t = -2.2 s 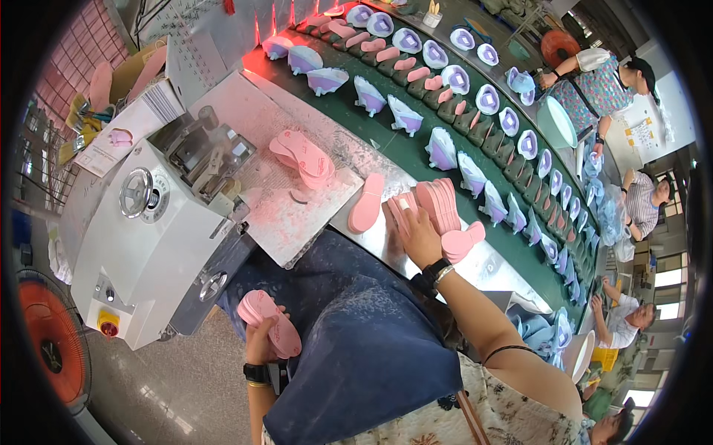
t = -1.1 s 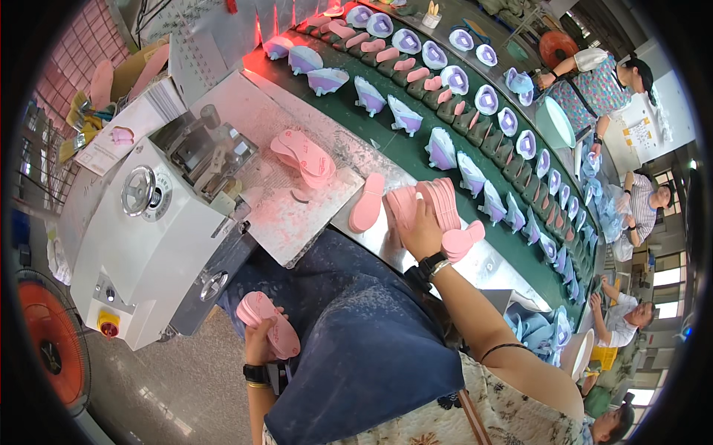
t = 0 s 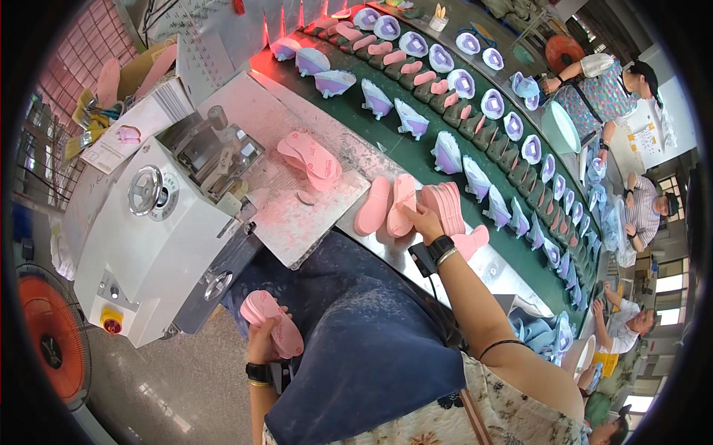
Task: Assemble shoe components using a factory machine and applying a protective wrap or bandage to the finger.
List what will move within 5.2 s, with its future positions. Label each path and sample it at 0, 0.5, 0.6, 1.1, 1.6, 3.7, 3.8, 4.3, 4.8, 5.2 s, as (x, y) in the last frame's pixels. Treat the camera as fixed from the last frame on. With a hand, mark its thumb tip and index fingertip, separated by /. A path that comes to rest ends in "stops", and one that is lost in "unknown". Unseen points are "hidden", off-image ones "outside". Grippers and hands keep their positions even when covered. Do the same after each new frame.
stack of pink insoles: (401, 206) (388, 219) stops
right hand: (401, 205)/(402, 206) (413, 204)/(424, 192) (420, 194)/(427, 179) (346, 194)/(338, 180) (297, 162)/(317, 135) (327, 158)/(337, 139) (332, 157)/(340, 135) (315, 162)/(329, 138) stops

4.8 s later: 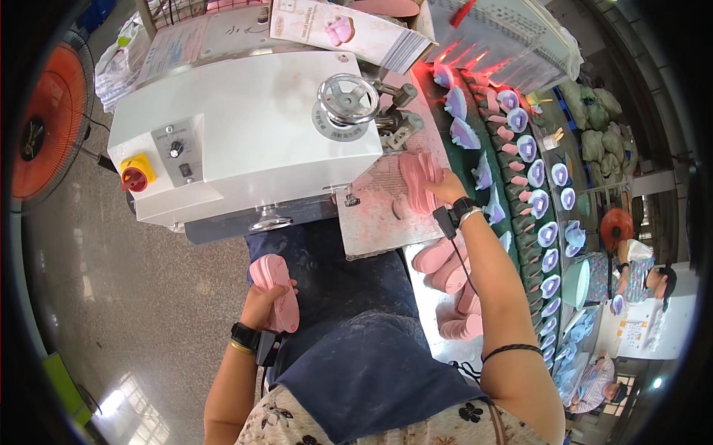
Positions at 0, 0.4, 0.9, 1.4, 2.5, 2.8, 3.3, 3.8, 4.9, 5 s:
small bunch of pink insoles: (417, 181) (414, 179) (416, 183) (395, 218) (405, 204) (401, 223) (392, 216) (373, 207) (456, 246) (464, 253)
right hand: (422, 186)/(439, 173) (415, 187)/(435, 175) (430, 189)/(445, 180) (405, 201)/(391, 206) (397, 217)/(409, 212) (391, 231)/(403, 214) (383, 226)/(393, 216) (378, 227)/(389, 209) (454, 262)/(454, 253) (464, 268)/(465, 259)

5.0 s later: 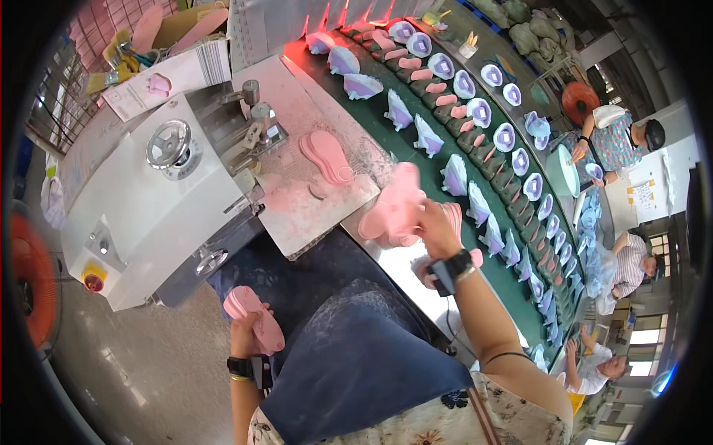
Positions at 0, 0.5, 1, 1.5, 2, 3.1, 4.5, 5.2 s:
stack of pink insoles: (255, 317) (260, 313) (259, 313) (261, 313) (264, 310) (387, 259) (387, 261) (377, 260)
small bunch of pink insoles: (402, 201) (421, 215) stops
left hand: (258, 313)/(260, 300) (264, 309)/(266, 298) (263, 309)/(265, 297) (264, 309)/(265, 297) (273, 307)/(273, 290) (395, 249)/(401, 247) (396, 254)/(401, 249) (385, 257)/(396, 258)
right hand: (410, 216)/(410, 206) (431, 220)/(428, 221) (426, 219)/(424, 221) (426, 219)/(425, 220) (423, 220)/(426, 217) (422, 187)/(418, 188) (403, 194)/(414, 187) (407, 199)/(407, 193)

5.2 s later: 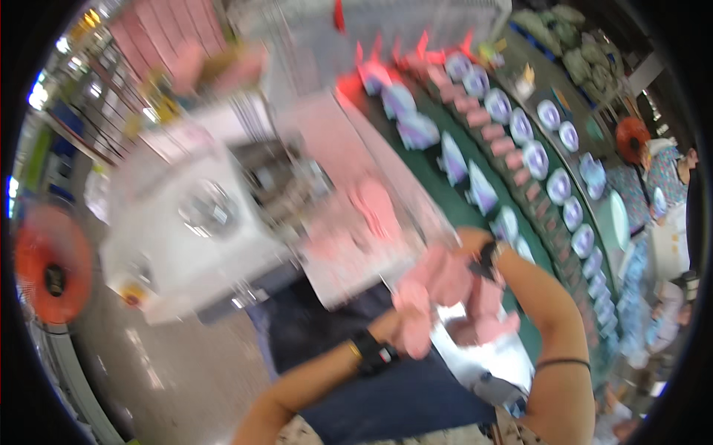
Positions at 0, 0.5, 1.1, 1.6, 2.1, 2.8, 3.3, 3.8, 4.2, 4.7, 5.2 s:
stack of pink insoles: (413, 318) (389, 310) (359, 315) (359, 311) (331, 316) (321, 315) (316, 308) (304, 305) (296, 296) (301, 303) (307, 337)
left hand: (422, 317)/(433, 318) (396, 304)/(407, 297) (360, 310)/(376, 305) (361, 307)/(375, 300) (333, 311)/(350, 306) (328, 309)/(337, 301) (320, 304)/(328, 295) (306, 304)/(316, 301) (309, 307)/(319, 306) (312, 321)/(320, 315) (316, 322)/(318, 311)
right hand: (454, 257)/(455, 249) (458, 273)/(472, 257) (440, 282)/(455, 265) (434, 300)/(435, 288) (387, 311)/(381, 302) (383, 310)/(385, 302) (376, 302)/(376, 287) (354, 313)/(351, 298) (355, 316)/(351, 300) (205, 410)/(177, 396) (316, 338)/(305, 328)

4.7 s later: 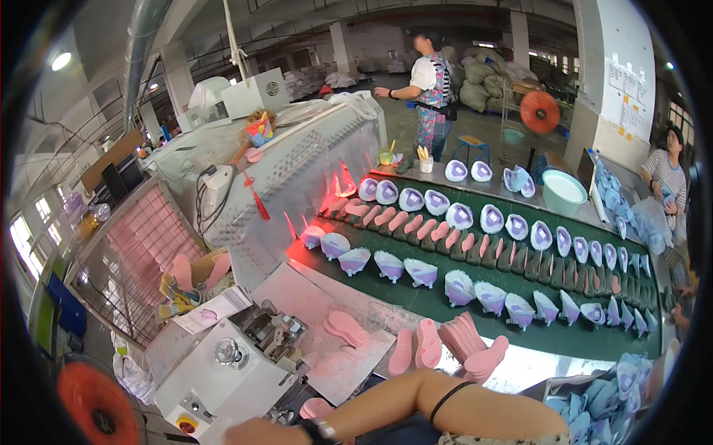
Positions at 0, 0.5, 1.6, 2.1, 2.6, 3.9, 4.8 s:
stack of pink insoles: (316, 411) (322, 424) (344, 427) (342, 422) (343, 421) (339, 416) (350, 422)
left hand: (330, 420)/(336, 415) (331, 418)/(331, 411) (355, 426)/(354, 419) (355, 426)/(356, 412) (354, 418)/(355, 408) (359, 420)/(357, 409) (376, 437)/(364, 424)
right hand: outside (315, 411)/(308, 409) (328, 414)/(328, 410) (324, 410)/(321, 401) (331, 417)/(331, 410) (324, 411)/(318, 399) (332, 419)/(330, 410)

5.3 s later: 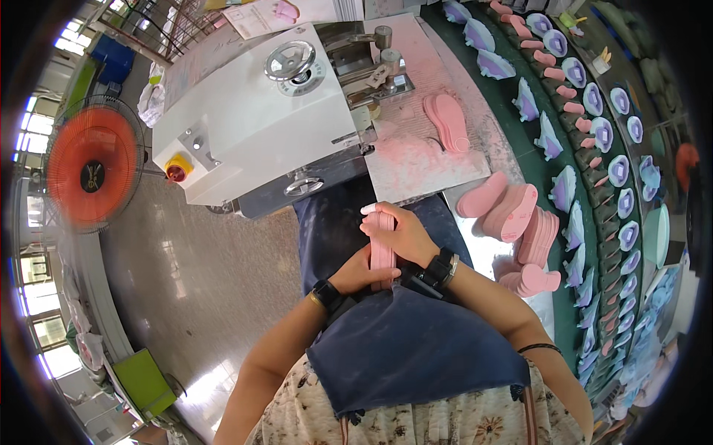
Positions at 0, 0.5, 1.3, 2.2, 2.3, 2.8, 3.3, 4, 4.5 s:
stack of pink insoles: (381, 249) (382, 245) (353, 242) (352, 243) (353, 243) (354, 238) (345, 235) (355, 228) (335, 240)
thin rubber band: (460, 142) (460, 142) (460, 142) (470, 138) (470, 137) (482, 58) outside hidden hidden
left hand: (396, 274)/(395, 249) (391, 268)/(392, 251) (360, 240)/(364, 231) (360, 242)/(364, 232) (361, 242)/(365, 233) (360, 236)/(365, 228) (350, 233)/(356, 224) (360, 226)/(366, 218) (337, 236)/(345, 227)
right hand: (365, 230)/(368, 215) (365, 224)/(371, 216) (469, 149)/(474, 139) (474, 145)/(470, 133) (476, 147)/(470, 130) (495, 72)/(486, 48) outside outside outside

